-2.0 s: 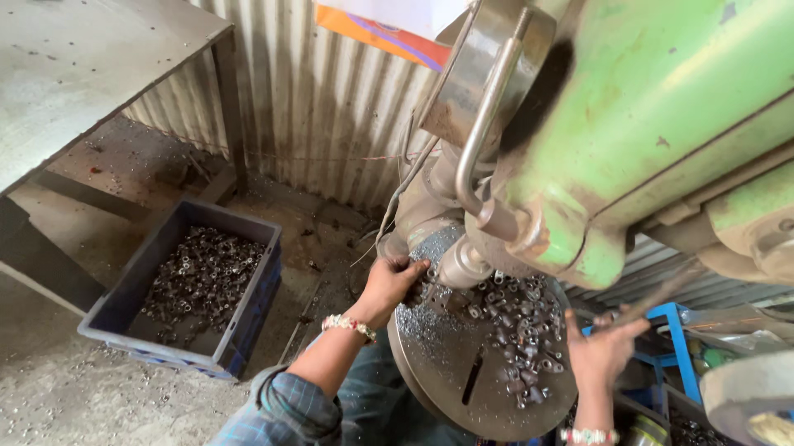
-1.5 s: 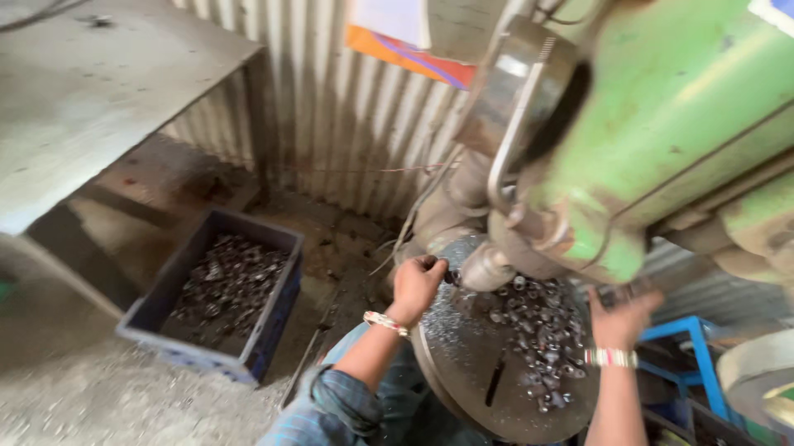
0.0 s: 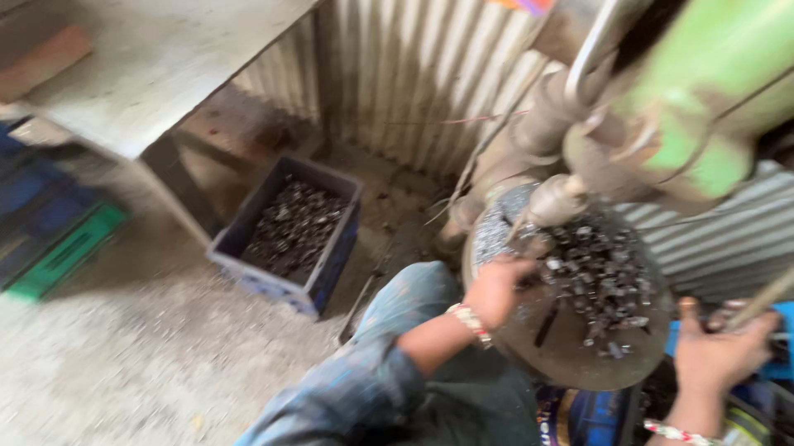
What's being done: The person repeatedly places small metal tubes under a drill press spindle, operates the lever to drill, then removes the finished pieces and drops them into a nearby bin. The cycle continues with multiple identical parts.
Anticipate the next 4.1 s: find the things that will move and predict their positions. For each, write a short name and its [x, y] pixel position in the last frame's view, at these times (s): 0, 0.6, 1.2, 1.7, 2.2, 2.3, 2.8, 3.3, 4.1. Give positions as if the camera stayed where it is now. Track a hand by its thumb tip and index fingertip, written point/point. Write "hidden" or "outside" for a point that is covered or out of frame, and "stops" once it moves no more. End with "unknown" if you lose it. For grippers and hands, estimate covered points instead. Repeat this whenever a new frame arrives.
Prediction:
drill press feed lever: [759, 301] [792, 287] [793, 284] outside [787, 286] outside hidden hidden outside
handful of small metal tubes: [526, 278] [491, 223] [504, 226] [459, 202] [485, 227] [484, 231] [507, 223] hidden hidden
left hand: [537, 288]/[535, 276] [503, 213]/[497, 216] [517, 218]/[514, 221] [467, 187]/[465, 198] [492, 211]/[492, 225] [499, 216]/[497, 227] [520, 218]/[515, 227] [357, 165]/[322, 168] [630, 380]/[648, 368]
right hand: [683, 306]/[726, 316] [683, 309]/[729, 319] [681, 198]/[771, 192] [670, 306]/[735, 312] [672, 311]/[732, 319] [674, 312]/[736, 320] [690, 188]/[771, 176] unknown

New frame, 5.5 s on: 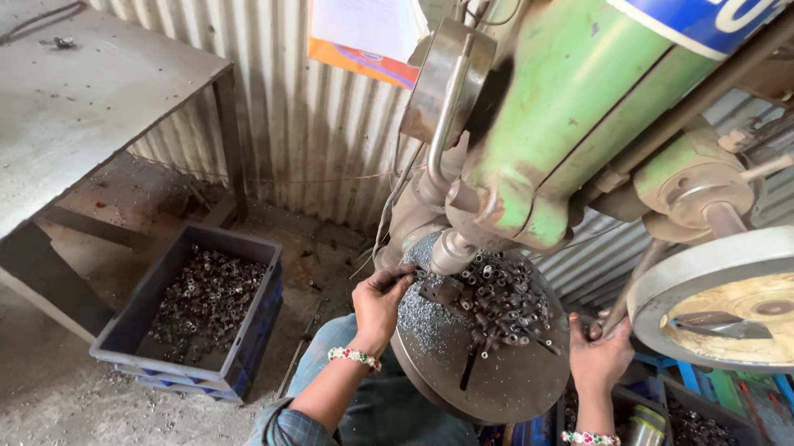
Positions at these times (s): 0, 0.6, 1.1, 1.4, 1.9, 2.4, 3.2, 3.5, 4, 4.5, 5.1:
drill press feed lever: [633, 285] [635, 295] [631, 291] [629, 288] [633, 288] [620, 262] [647, 313] [630, 302] [640, 291] [648, 290] [649, 294]
handful of small metal tubes: [399, 280] [406, 267] [406, 271] [380, 258] [390, 267] [403, 279] [204, 249] hidden hidden hidden hidden
handful of small metal tubes: hidden hidden hidden hidden hidden hidden hidden hidden [470, 321] [376, 275] [413, 271]
left hand: [408, 278]/[408, 268] [411, 272]/[418, 264] [416, 275]/[417, 266] [388, 253]/[390, 256] [405, 260]/[397, 272] [418, 270]/[417, 281] [233, 240]/[229, 259] [435, 338]/[435, 326] [469, 341]/[468, 332] [388, 274]/[386, 268] [419, 271]/[422, 267]
right hand: [572, 317]/[608, 314] [570, 319]/[604, 322] [583, 209]/[602, 205] [559, 307]/[605, 300] [563, 330]/[601, 324] [554, 261]/[600, 252] [587, 331]/[623, 325] [573, 319]/[610, 318] [579, 316]/[612, 319] [581, 318]/[615, 323] [580, 320]/[617, 324]

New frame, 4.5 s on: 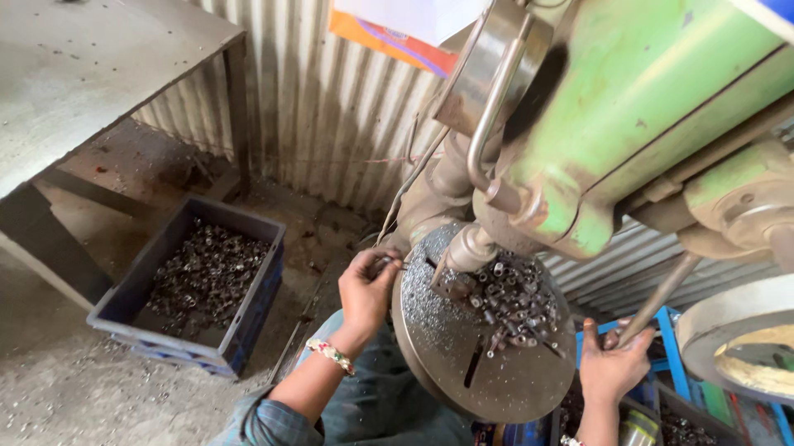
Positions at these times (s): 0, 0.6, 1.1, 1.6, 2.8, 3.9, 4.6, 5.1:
drill press feed lever: [658, 299] [658, 303] [656, 308] [654, 314] [652, 304] [651, 311] [642, 304] [647, 302]
handful of small metal tubes: [383, 264] [420, 262] [418, 258] [412, 259] [407, 260] [405, 257] [377, 247] [407, 263]
left hand: [396, 263]/[393, 257] [427, 263]/[430, 259] [430, 264]/[431, 252] [425, 257]/[423, 254] [416, 264]/[415, 259] [422, 260]/[420, 256] [381, 239]/[381, 244] [422, 254]/[414, 265]
right hand: [586, 321]/[621, 329] [585, 324]/[622, 330] [579, 231]/[631, 222] [580, 341]/[631, 337] [575, 341]/[620, 338] [571, 341]/[620, 336] [568, 330]/[609, 330] [567, 330]/[614, 328]

